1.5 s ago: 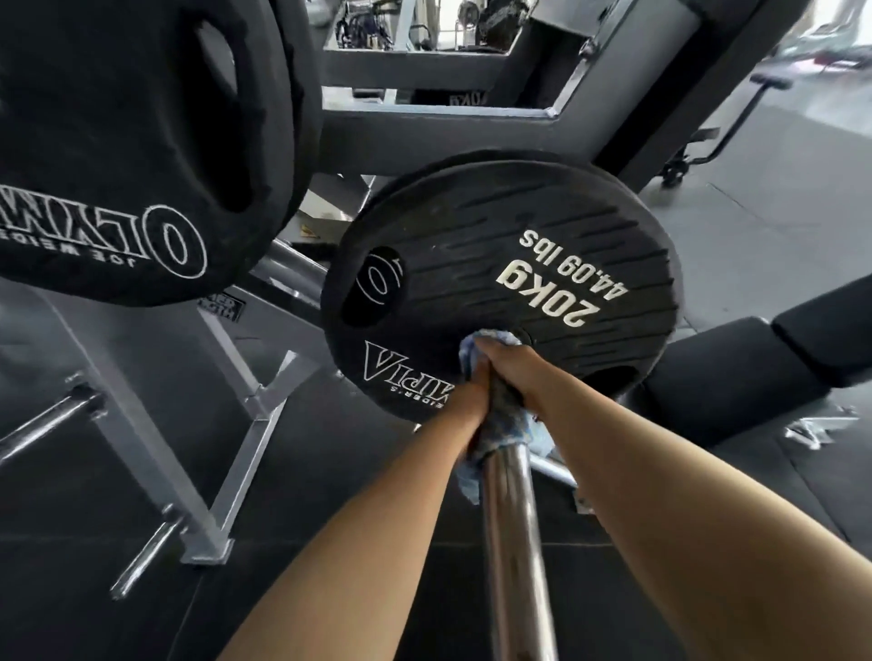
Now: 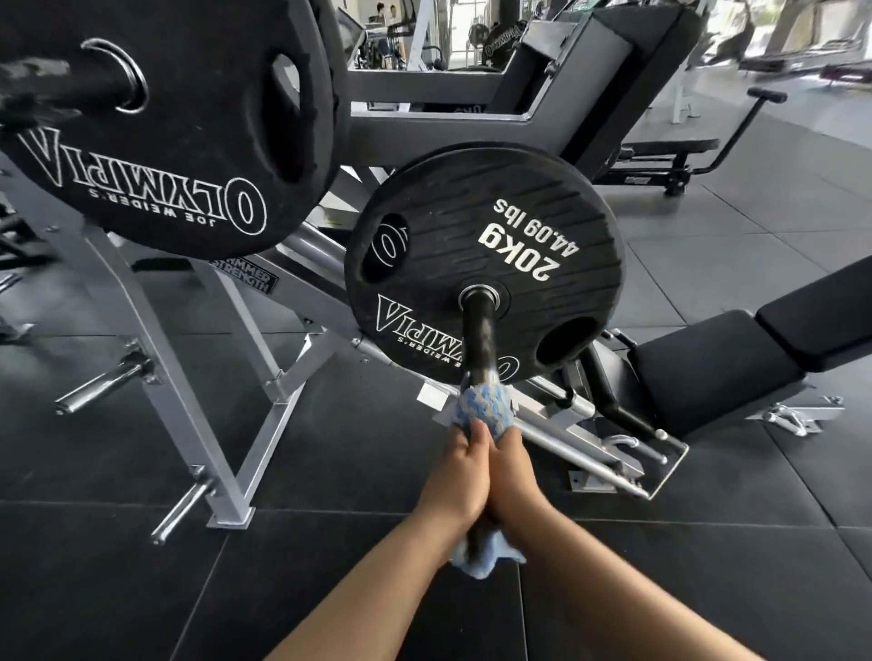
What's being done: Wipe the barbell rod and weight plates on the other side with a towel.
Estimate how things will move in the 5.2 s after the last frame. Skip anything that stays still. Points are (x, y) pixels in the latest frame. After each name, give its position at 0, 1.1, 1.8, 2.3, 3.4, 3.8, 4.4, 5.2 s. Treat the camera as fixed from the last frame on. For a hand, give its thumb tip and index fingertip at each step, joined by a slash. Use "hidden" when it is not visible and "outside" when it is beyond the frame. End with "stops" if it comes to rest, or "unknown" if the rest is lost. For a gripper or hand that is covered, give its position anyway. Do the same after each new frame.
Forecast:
blue and white zigzag towel: (484, 416) (481, 328) (493, 509) (538, 367) (582, 67) (559, 95) (561, 84) (565, 110)
left hand: (473, 419)/(475, 423) (483, 333)/(464, 326) (489, 454)/(472, 492) (530, 286)/(508, 324) (546, 38)/(534, 24) (572, 4)/(575, 44) (575, 12)/(566, 39) (543, 96)/(544, 82)
right hand: (468, 424)/(476, 438) (454, 324)/(455, 341) (450, 428)/(456, 465) (523, 316)/(548, 327) outside (563, 24)/(568, 56) (565, 34)/(587, 47) (575, 89)/(555, 53)

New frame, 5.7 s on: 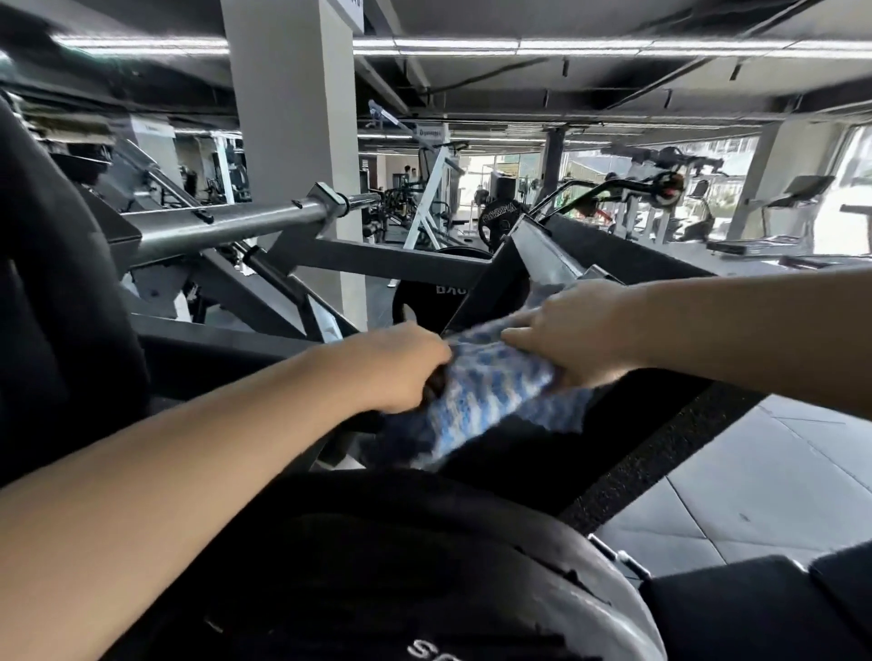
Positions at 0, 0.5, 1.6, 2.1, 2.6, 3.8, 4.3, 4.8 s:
blue and white zigzag towel: (484, 386) (405, 415) (343, 411) (318, 436) (305, 392) (230, 374) (225, 384) (335, 398)
left hand: (411, 371)/(439, 360) (379, 394)/(418, 334) (274, 399)/(279, 327) (279, 337)/(220, 328) (245, 344)/(302, 376) unknown
right hand: (541, 383)/(508, 341) (425, 432)/(418, 334) (374, 449)/(338, 361) (311, 417)/(297, 340) (266, 395)/(250, 350) (198, 380)/(184, 333) (201, 382)/(163, 313) (340, 414)/(292, 328)

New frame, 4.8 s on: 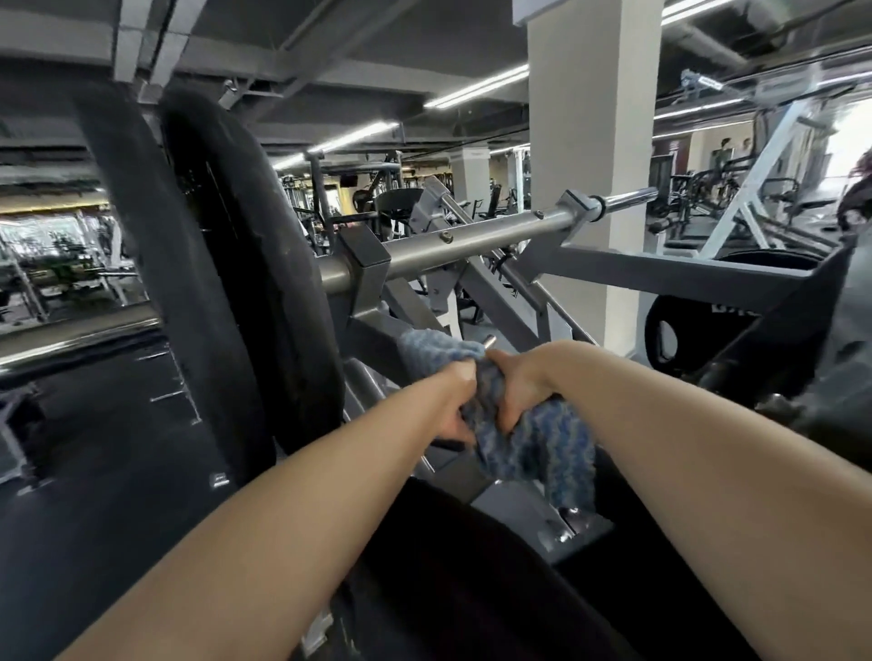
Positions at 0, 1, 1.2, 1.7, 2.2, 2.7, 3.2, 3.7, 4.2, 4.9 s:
blue and white zigzag towel: (504, 420) (513, 431) (423, 444) outside outside outside (52, 369) outside (37, 388) outside
left hand: (486, 364)/(510, 392) (474, 373)/(492, 382) (365, 379)/(378, 418) outside outside outside (62, 336)/(16, 348) outside/(8, 351) outside/(36, 337) outside
right hand: (503, 437)/(484, 343) (538, 383)/(523, 387) (413, 413)/(428, 396) outside outside outside/(37, 368) (86, 325)/(49, 330) (22, 327)/outside (80, 322)/(60, 344) (18, 320)/(33, 354)

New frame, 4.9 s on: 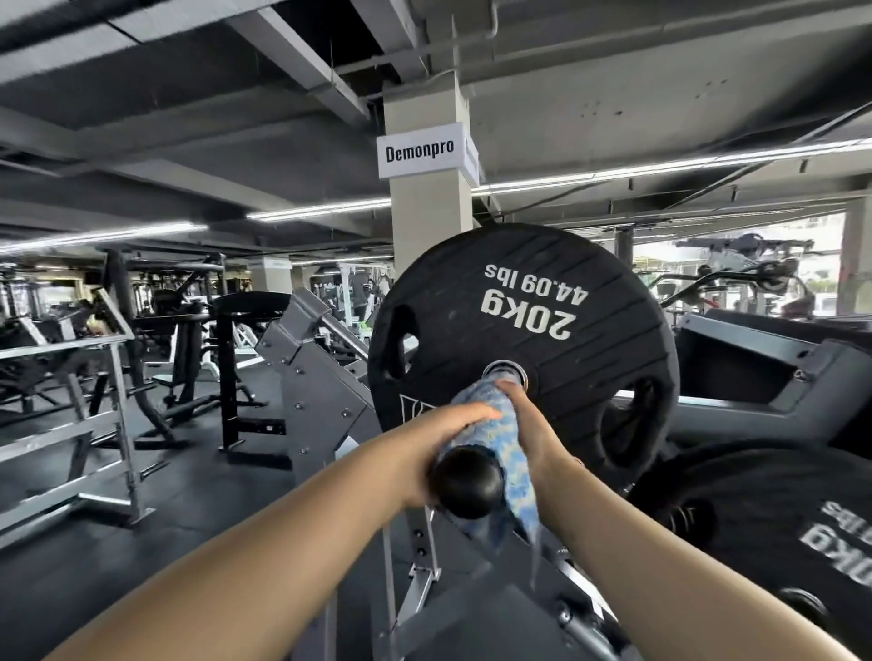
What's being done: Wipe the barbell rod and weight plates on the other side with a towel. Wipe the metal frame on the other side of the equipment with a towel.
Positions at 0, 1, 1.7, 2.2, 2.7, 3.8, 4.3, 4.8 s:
blue and white zigzag towel: (496, 436) (320, 652) (296, 432) (293, 347) (305, 339) (307, 329) (313, 324) (321, 323)
left hand: (505, 417)/(513, 441) (312, 616)/(332, 635) (268, 410)/(274, 413) (267, 313)/(263, 300) (310, 323)/(299, 289) (300, 321)/(293, 294) (300, 289)/(304, 292) (282, 277)/(281, 265)
right hand: (488, 379)/(452, 416) (396, 518)/(414, 511) (324, 403)/(334, 404) (318, 316)/(331, 302) (300, 304)/(315, 286) (319, 302)/(318, 293) (307, 286)/(311, 290) (313, 276)/(324, 284)

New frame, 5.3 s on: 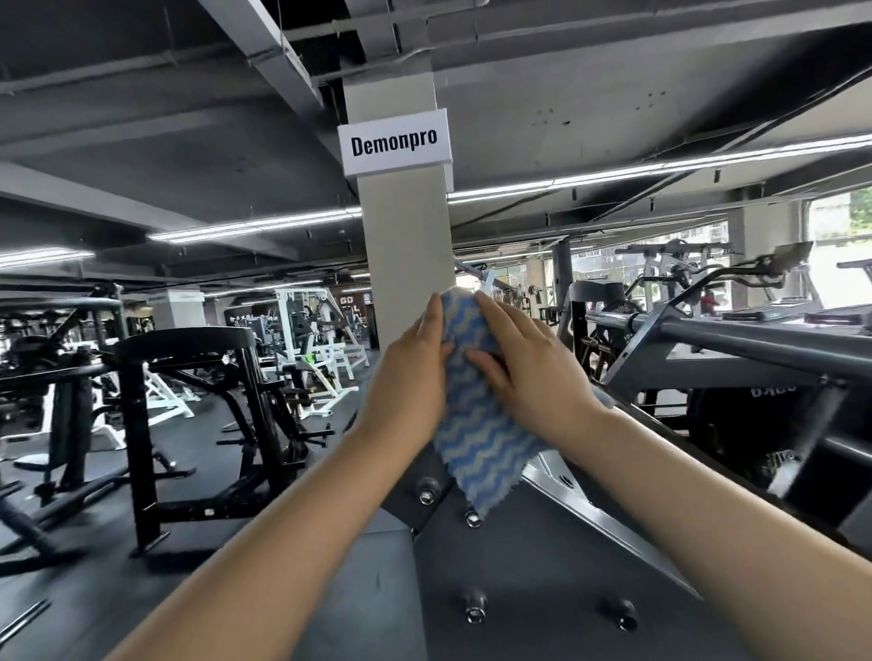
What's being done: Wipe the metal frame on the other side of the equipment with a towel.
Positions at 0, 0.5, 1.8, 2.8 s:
blue and white zigzag towel: (477, 409) (496, 386) (722, 517) (678, 500)
left hand: (451, 337)/(438, 273) (499, 340)/(469, 316) (753, 488)/(749, 480) (686, 443)/(686, 432)
right hand: (455, 347)/(475, 289) (458, 372)/(449, 351) (764, 556)/(750, 508) (733, 503)/(731, 467)

